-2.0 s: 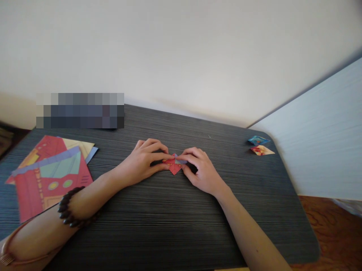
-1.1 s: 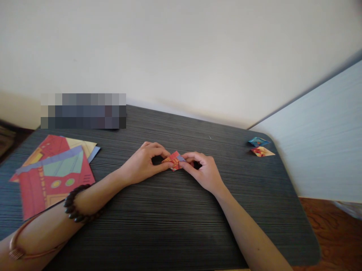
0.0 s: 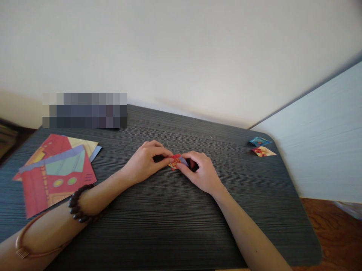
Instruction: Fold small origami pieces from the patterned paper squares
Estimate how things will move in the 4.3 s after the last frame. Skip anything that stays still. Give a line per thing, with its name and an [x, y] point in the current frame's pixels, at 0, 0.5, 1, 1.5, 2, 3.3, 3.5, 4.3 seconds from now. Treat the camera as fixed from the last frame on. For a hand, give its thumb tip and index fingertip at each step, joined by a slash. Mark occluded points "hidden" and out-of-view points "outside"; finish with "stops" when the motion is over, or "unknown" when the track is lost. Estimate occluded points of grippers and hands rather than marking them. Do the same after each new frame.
left hand: [174, 160]/[174, 159] [170, 162]/[173, 160] [166, 165]/[175, 165] [168, 166]/[169, 166] [172, 165]/[167, 166] [170, 162]/[167, 165] [171, 162]/[171, 160] [172, 165]/[175, 166]
right hand: [177, 165]/[179, 160] [183, 164]/[177, 161] [186, 167]/[174, 164] [186, 170]/[172, 165] [180, 161]/[179, 161] [187, 161]/[182, 156] [177, 166]/[179, 161] [180, 166]/[178, 167]

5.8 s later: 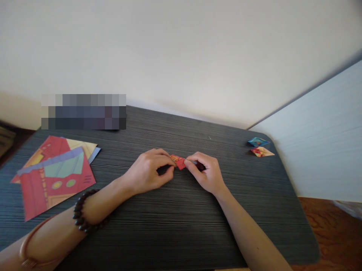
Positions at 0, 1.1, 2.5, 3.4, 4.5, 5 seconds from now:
red patterned origami piece: [179, 162] [177, 164] [178, 170] [177, 165] [178, 163] [175, 162]
left hand: [172, 168]/[178, 169] [180, 172]/[179, 168] [176, 162]/[171, 177] [179, 170]/[174, 177] [174, 162]/[181, 158] [170, 161]/[177, 151]
right hand: [187, 163]/[185, 166] [182, 169]/[187, 180] [184, 168]/[192, 182] [183, 170]/[186, 181] [182, 167]/[187, 179] [181, 166]/[181, 170]

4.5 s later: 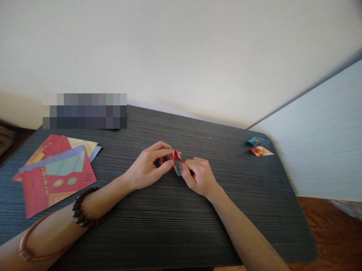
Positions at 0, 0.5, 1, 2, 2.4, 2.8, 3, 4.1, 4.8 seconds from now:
left hand: [174, 160]/[181, 157] [171, 160]/[177, 150] [170, 163]/[162, 170] [166, 160]/[160, 163] [169, 161]/[167, 159] [171, 162]/[168, 159] [169, 162]/[168, 158] [169, 159]/[160, 169] [168, 161]/[160, 170]
right hand: [182, 165]/[187, 178] [181, 164]/[180, 168] [179, 163]/[182, 169] [180, 163]/[181, 168] [178, 165]/[181, 171] [178, 164]/[179, 168] [177, 165]/[178, 169] [177, 165]/[182, 173] [177, 165]/[180, 173]

